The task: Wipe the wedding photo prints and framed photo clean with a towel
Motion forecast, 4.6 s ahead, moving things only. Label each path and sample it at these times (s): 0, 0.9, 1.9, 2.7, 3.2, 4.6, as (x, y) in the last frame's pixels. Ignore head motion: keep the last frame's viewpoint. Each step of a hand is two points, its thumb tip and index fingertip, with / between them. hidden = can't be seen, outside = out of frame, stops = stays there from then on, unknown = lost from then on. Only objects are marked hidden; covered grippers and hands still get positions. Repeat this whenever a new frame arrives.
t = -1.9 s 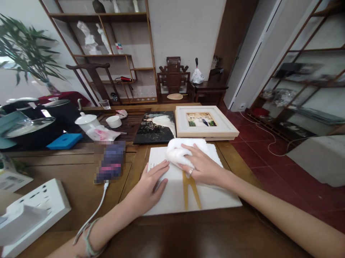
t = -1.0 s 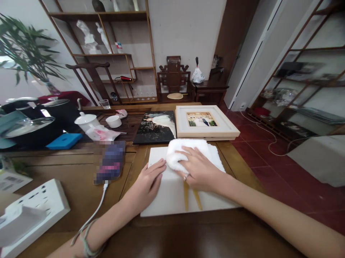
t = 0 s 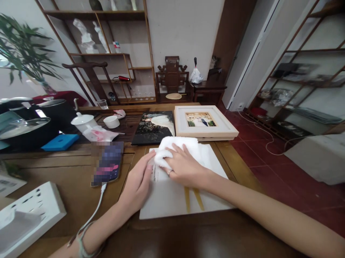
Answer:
white towel: (180, 153) (185, 170) (214, 163) (223, 184) (211, 159) (194, 154)
left hand: (153, 166)/(159, 154) (163, 176)/(168, 170) (166, 181)/(169, 166) unknown
right hand: (164, 169)/(162, 163) (170, 157)/(174, 167) (220, 180)/(214, 180) (238, 213)/(225, 214) (210, 180)/(205, 177) (186, 173)/(178, 166)

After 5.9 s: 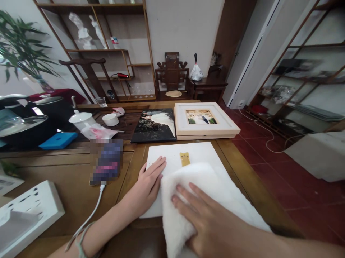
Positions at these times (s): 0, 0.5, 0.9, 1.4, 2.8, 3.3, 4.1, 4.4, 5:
white towel: (205, 203) (182, 155) (194, 199) (173, 159) (221, 152) (211, 151) (209, 152) (226, 181) (201, 151)
left hand: (158, 176)/(169, 164) (154, 167)/(158, 152) (158, 170)/(164, 160) (145, 165)/(151, 148) (167, 184)/(173, 167) unknown
right hand: (185, 240)/(187, 231) (168, 173)/(167, 168) (183, 243)/(182, 228) (161, 187)/(160, 180) (234, 164)/(217, 164) (214, 172)/(205, 172) (203, 169)/(199, 165) (245, 208)/(226, 208) (196, 168)/(186, 163)

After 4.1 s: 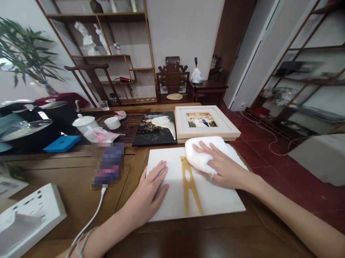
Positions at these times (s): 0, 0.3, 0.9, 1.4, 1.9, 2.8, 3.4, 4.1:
white towel: (210, 155) (226, 185) (201, 154) (199, 191) (195, 167) (193, 172) (187, 157) (190, 176)
left hand: (166, 185)/(170, 168) (166, 185)/(169, 169) (166, 185)/(170, 169) (162, 182)/(173, 169) (162, 182)/(172, 168) (159, 181)/(170, 165) (160, 180)/(168, 164) (158, 178)/(164, 161)
right hand: (204, 172)/(200, 168) (246, 212)/(227, 213) (196, 172)/(187, 167) (197, 227)/(185, 213) (195, 198)/(185, 190) (191, 209)/(182, 200) (181, 176)/(170, 169) (190, 205)/(176, 196)

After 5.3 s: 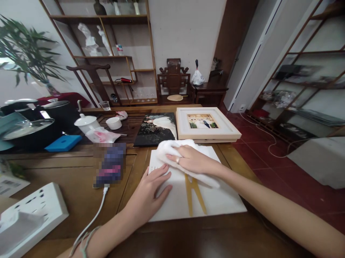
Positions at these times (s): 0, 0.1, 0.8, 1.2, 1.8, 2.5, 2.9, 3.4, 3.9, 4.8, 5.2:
white towel: (182, 159) (176, 158) (212, 156) (224, 182) (210, 152) (229, 181) (215, 161) (217, 165) (218, 163) (234, 200) (213, 154)
left hand: (169, 186)/(173, 176) (169, 186)/(173, 177) (170, 186)/(172, 175) (169, 185)/(171, 169) stops
right hand: (166, 157)/(168, 159) (161, 158)/(165, 160) (206, 173)/(203, 170) (228, 212)/(225, 215) (205, 167)/(199, 163) (226, 203)/(216, 191) (210, 181)/(207, 178) (215, 185)/(213, 184) (213, 180)/(209, 178) (236, 234)/(237, 236) (209, 170)/(204, 167)

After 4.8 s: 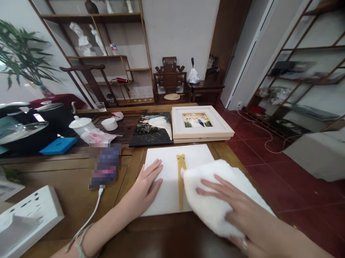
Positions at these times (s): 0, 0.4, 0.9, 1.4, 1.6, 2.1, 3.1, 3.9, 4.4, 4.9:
white towel: (224, 196) (205, 153) (215, 190) (205, 166) (214, 186) (203, 165) (197, 204) (190, 205) (186, 170) (188, 166)
right hand: (225, 228)/(225, 230) (202, 168)/(197, 165) (221, 218)/(220, 223) (197, 187)/(191, 182) (206, 220)/(201, 215) (199, 191)/(191, 187) (190, 235)/(176, 224) (177, 238)/(170, 225) (174, 201)/(170, 193) (180, 190)/(171, 181)

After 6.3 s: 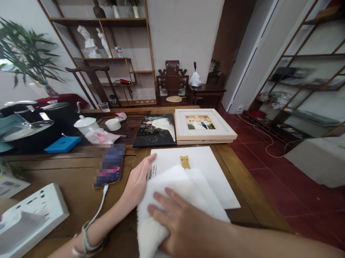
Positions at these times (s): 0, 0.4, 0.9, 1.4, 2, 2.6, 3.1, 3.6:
white towel: (177, 205) (183, 160) (200, 156) (213, 163) (234, 209) (207, 159) (214, 177) (203, 195)
left hand: (148, 161)/(155, 155) (161, 174)/(167, 172) (164, 180)/(169, 173) (163, 178)/(167, 165) (163, 180)/(168, 165) (163, 180)/(169, 165) (161, 178)/(169, 165) (160, 178)/(168, 166)
right hand: (162, 247)/(160, 231) (170, 158)/(170, 158) (187, 158)/(185, 158) (221, 177)/(206, 174) (235, 235)/(224, 244) (209, 180)/(202, 178) (206, 196)/(201, 192) (196, 227)/(185, 217)

